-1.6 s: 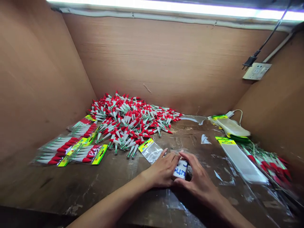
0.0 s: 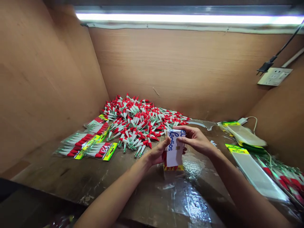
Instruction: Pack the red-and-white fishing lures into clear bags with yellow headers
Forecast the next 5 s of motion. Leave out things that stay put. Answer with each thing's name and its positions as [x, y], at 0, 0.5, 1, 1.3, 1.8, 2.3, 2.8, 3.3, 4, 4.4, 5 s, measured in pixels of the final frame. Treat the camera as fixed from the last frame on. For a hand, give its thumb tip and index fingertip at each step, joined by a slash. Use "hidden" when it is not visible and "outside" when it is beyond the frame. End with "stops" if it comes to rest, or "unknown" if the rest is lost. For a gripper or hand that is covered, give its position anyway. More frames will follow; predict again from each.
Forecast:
white folded card with blue lettering: [175, 148] [171, 141] [166, 140] [165, 140] [164, 141] [164, 138] [174, 138] [184, 137] [179, 139] [207, 129] [209, 143]
clear bag with yellow header: [174, 166] [172, 170] [172, 165] [171, 164] [170, 163] [171, 162] [178, 161] [182, 159] [179, 162] [177, 155] [175, 153]
left hand: [170, 138]/[183, 143] [170, 134]/[177, 141] [166, 131]/[171, 137] [164, 131]/[169, 137] [165, 133]/[167, 136] [167, 134]/[171, 133] [177, 148]/[178, 141] [178, 158]/[179, 155] [176, 148]/[176, 149] [175, 142]/[173, 145] [175, 140]/[175, 143]
right hand: [179, 138]/[174, 128] [171, 160]/[165, 159] [170, 160]/[168, 159] [170, 161]/[166, 158] [169, 162]/[167, 163] [165, 150]/[169, 129] [172, 148]/[183, 127] [179, 144]/[192, 127] [176, 149]/[187, 127] [197, 137]/[216, 122] [183, 140]/[181, 141]

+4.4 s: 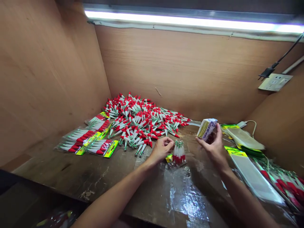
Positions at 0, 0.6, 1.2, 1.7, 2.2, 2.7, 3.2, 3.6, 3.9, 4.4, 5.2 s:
white folded card with blue lettering: [208, 130] [208, 144] stops
clear bag with yellow header: [177, 155] [176, 153] [177, 147] [183, 168] [180, 168] [180, 170] [181, 171] [180, 170] [180, 170] [169, 171] [170, 170]
left hand: [176, 142]/[174, 145] [176, 140]/[176, 143] [180, 131]/[182, 135] [182, 155]/[177, 142] [184, 161]/[182, 157] [185, 160]/[182, 158] [185, 159]/[179, 159] [184, 156]/[181, 157] [184, 158]/[181, 157] [176, 155]/[175, 151] [174, 157]/[173, 156]
right hand: [198, 138]/[217, 124] [184, 140]/[182, 141] [195, 135]/[194, 137] [194, 144]/[194, 147] [191, 150]/[189, 149] [188, 152]/[189, 155] [187, 152]/[186, 155] [186, 153]/[185, 155] [185, 154]/[184, 156] [186, 159]/[183, 159] [185, 156]/[181, 154]

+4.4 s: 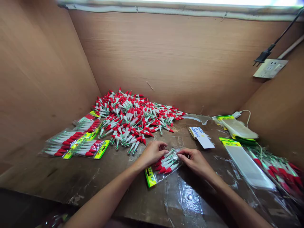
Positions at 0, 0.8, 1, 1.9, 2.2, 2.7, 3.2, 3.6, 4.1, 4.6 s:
clear bag with yellow header: [162, 168] [164, 167] [163, 168] [164, 171] [164, 172] [163, 173] [164, 172] [163, 172] [162, 172] [164, 178]
left hand: [169, 151]/[169, 148] [168, 153]/[167, 152] [168, 154]/[166, 152] [169, 164]/[165, 161] [170, 172]/[167, 165] [169, 165]/[167, 163] [168, 163]/[167, 161] [169, 165]/[166, 159] [168, 163]/[166, 155] [169, 164]/[166, 163]
right hand: [180, 154]/[177, 155] [179, 152]/[175, 150] [178, 152]/[176, 152] [183, 155]/[178, 154] [182, 159]/[179, 159] [182, 164]/[180, 164] [180, 157]/[181, 161] [180, 161]/[182, 165] [177, 160]/[177, 164] [177, 157]/[175, 161]

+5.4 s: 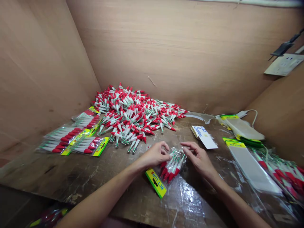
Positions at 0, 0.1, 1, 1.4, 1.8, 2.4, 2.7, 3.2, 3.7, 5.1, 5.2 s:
clear bag with yellow header: [166, 171] [168, 167] [172, 160] [172, 163] [166, 164] [165, 165] [165, 164] [165, 164] [167, 164] [169, 171] [173, 169]
left hand: [172, 158]/[169, 152] [173, 155]/[170, 148] [178, 155]/[176, 152] [179, 158]/[175, 155] [171, 160]/[169, 146] [178, 151]/[178, 147] [178, 151]/[178, 149] [179, 149]/[180, 149] [175, 157]/[178, 148] [176, 163]/[173, 155] [176, 162]/[175, 155]
right hand: [185, 148]/[182, 144] [188, 145]/[187, 138] [182, 150]/[181, 155] [192, 146]/[188, 141] [185, 153]/[186, 158] [183, 153]/[178, 151] [184, 154]/[180, 152] [183, 154]/[181, 154] [182, 157]/[179, 155] [190, 151]/[183, 151] [192, 149]/[186, 148]

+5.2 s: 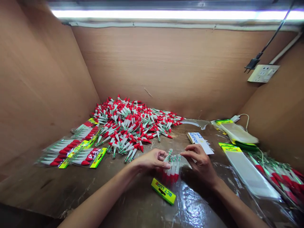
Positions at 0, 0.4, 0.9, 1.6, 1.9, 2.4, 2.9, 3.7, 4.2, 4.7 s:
clear bag with yellow header: [168, 177] [172, 174] [173, 168] [172, 165] [171, 165] [175, 167] [176, 167] [176, 165] [170, 164] [165, 173]
left hand: [171, 169]/[170, 163] [172, 166]/[171, 161] [172, 161]/[170, 161] [173, 161]/[171, 159] [171, 159]/[170, 158] [175, 164]/[172, 162] [174, 165]/[173, 164] [177, 164]/[171, 163] [174, 164]/[172, 157] [173, 167]/[171, 158]
right hand: [186, 156]/[180, 155] [186, 153]/[182, 152] [187, 151]/[185, 145] [177, 161]/[173, 160] [176, 160]/[172, 162] [175, 163]/[173, 163] [176, 160]/[172, 162] [175, 160]/[173, 161] [176, 159]/[173, 159] [182, 164]/[187, 169]

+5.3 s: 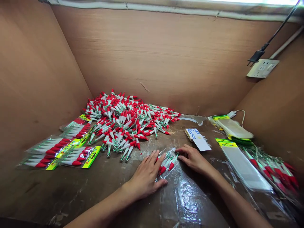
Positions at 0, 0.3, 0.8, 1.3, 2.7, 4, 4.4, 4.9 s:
white folded card with blue lettering: [198, 139] [198, 139] [199, 137] [175, 196] [168, 176] stops
clear bag with yellow header: [165, 165] [151, 155] [154, 130] [148, 133] stops
red-and-white fishing lure: hidden hidden [191, 152] [191, 153] [170, 183] [173, 182] [173, 182] [174, 184]
red-and-white fishing lure: hidden hidden [188, 153] [188, 153] [188, 153] [175, 177] [174, 177] [175, 180]
red-and-white fishing lure: hidden hidden [184, 152] [184, 152] [184, 152] [184, 152] [184, 142] [176, 173]
left hand: [165, 182]/[165, 155] [153, 165]/[158, 149] [153, 133]/[157, 131] [168, 198]/[173, 159] [164, 188]/[169, 157] [167, 192]/[169, 157] [167, 190]/[168, 157] [167, 194]/[169, 159]
right hand: [180, 156]/[176, 152] [187, 150]/[185, 140] [209, 143]/[206, 137] [189, 159]/[188, 162] [189, 154]/[191, 156] [182, 165]/[179, 164] [186, 145]/[188, 145] [177, 174]/[175, 176]

